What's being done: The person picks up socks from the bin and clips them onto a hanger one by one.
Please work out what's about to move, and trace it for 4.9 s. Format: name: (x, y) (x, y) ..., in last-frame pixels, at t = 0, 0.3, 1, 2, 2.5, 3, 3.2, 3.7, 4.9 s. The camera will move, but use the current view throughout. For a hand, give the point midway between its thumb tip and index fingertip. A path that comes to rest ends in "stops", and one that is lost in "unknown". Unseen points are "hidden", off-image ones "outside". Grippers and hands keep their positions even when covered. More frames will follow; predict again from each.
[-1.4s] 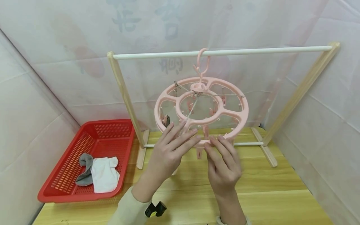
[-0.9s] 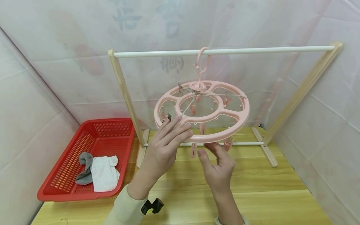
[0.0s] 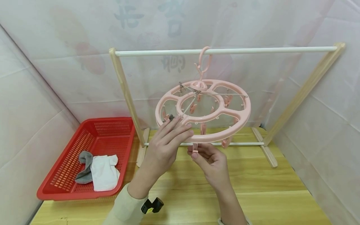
white sock: (105, 171) (105, 171) (105, 171) (105, 171) (105, 171) (105, 171) (112, 171) (113, 174) (116, 180)
left hand: (192, 134) (192, 134) (192, 134) (131, 148) (112, 155) (117, 170) (118, 172) (115, 166) (113, 160)
right hand: (198, 151) (199, 151) (202, 150) (207, 150) stops

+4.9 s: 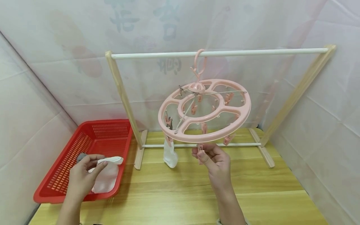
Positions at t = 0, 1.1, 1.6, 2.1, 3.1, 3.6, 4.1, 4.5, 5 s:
white sock: (107, 173) (159, 172) (178, 174) (184, 175) (191, 177) (192, 177) (193, 176) (196, 172) (196, 172)
left hand: (110, 161) (162, 158) (184, 163) (193, 162) (203, 160) (205, 160) (203, 160) (191, 146) (195, 136)
right hand: (204, 151) (207, 150) (211, 148) (213, 148) (212, 148) (212, 148) (208, 148) (206, 148) (210, 149)

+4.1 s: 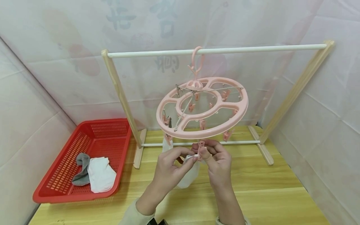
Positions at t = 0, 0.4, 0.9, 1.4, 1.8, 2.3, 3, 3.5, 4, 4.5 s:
pink round clip hanger: (202, 106) (201, 106) (201, 106) (199, 107) (197, 108) (193, 109) (189, 109) (191, 109) (193, 108) (196, 109)
white sock: (189, 173) (173, 151) stops
left hand: (200, 158) (189, 144) (192, 134) (185, 134) (182, 132) (191, 136) (193, 133) (189, 132) (190, 134) (192, 134)
right hand: (206, 146) (204, 146) (208, 147) (243, 131) (233, 122) (222, 130) (204, 136) (207, 153) (193, 145) (193, 147)

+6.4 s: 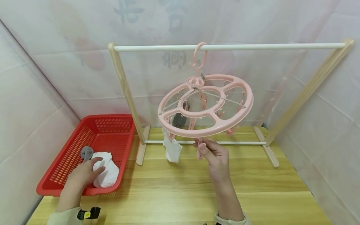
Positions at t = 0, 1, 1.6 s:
white sock: (106, 169) (105, 166) (102, 155)
left hand: (107, 165) (98, 155) (95, 139)

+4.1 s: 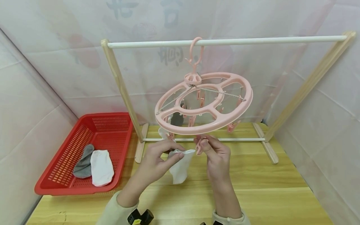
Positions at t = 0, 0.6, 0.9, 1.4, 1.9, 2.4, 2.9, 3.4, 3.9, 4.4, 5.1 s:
pink round clip hanger: (203, 102) (203, 102) (203, 102) (202, 102) (203, 102) (202, 101) (198, 103) (196, 103) (191, 103) stops
white sock: (181, 166) (187, 166) (190, 166) (192, 166) (194, 158) stops
left hand: (189, 155) (197, 154) (199, 153) (200, 152) (191, 140) (195, 124) (190, 130) (184, 131) (206, 150) (193, 130) (193, 128)
right hand: (205, 139) (207, 137) (205, 138) (202, 139) (200, 141) (199, 141) (234, 131) (227, 132) (219, 135) (214, 137) (221, 133)

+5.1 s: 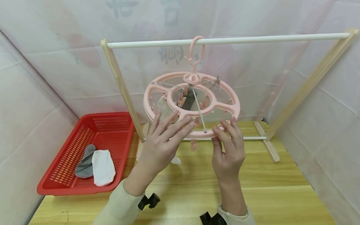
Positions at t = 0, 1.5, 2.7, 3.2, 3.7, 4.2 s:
left hand: (192, 128) (189, 127) (122, 145) (109, 151) (107, 161) (109, 164)
right hand: (220, 133) (195, 144) (200, 143) stops

